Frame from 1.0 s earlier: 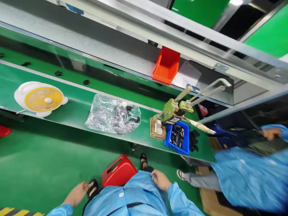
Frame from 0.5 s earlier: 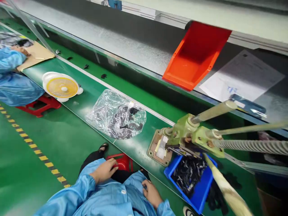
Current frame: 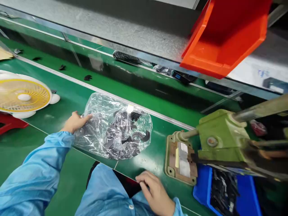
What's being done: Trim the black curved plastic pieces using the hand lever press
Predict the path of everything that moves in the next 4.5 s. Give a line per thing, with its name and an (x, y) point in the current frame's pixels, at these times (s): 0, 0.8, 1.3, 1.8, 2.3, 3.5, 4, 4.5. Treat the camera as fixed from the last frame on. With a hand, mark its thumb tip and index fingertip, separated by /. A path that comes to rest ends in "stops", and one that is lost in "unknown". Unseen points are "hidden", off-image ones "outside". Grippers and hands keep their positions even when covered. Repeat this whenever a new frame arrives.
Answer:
clear plastic bag: (113, 126) (114, 124) (118, 118) (121, 101) (124, 93) (104, 53) (106, 70) (59, 59)
pile of black curved plastic pieces: (126, 134) (132, 151) (135, 158) (135, 157) (137, 149) (149, 141) (143, 145) (143, 146)
left hand: (92, 115)/(82, 114) (98, 80)/(94, 83) (112, 65)/(106, 67) (136, 47)/(126, 49) (127, 135)/(119, 101) (135, 104)/(137, 99) (126, 105)/(127, 101) (109, 98)/(111, 95)
right hand: (141, 182)/(136, 182) (142, 167)/(139, 162) (142, 163)/(149, 150) (120, 129)/(144, 106) (134, 104)/(134, 103) (138, 158)/(146, 142) (140, 157)/(145, 143) (130, 179)/(127, 169)

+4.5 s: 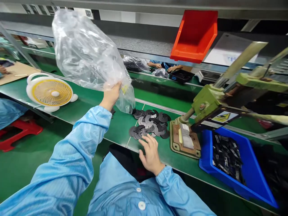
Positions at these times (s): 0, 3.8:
clear plastic bag: (92, 58) (104, 109)
left hand: (122, 83)/(123, 83) (96, 107)/(104, 103)
right hand: (141, 152)/(138, 142) (165, 179)/(160, 174)

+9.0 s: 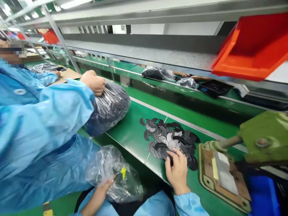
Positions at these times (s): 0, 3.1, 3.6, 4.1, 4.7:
right hand: (168, 156)/(167, 150) (195, 209)/(190, 204) (191, 209)/(189, 201) outside/(197, 211) outside

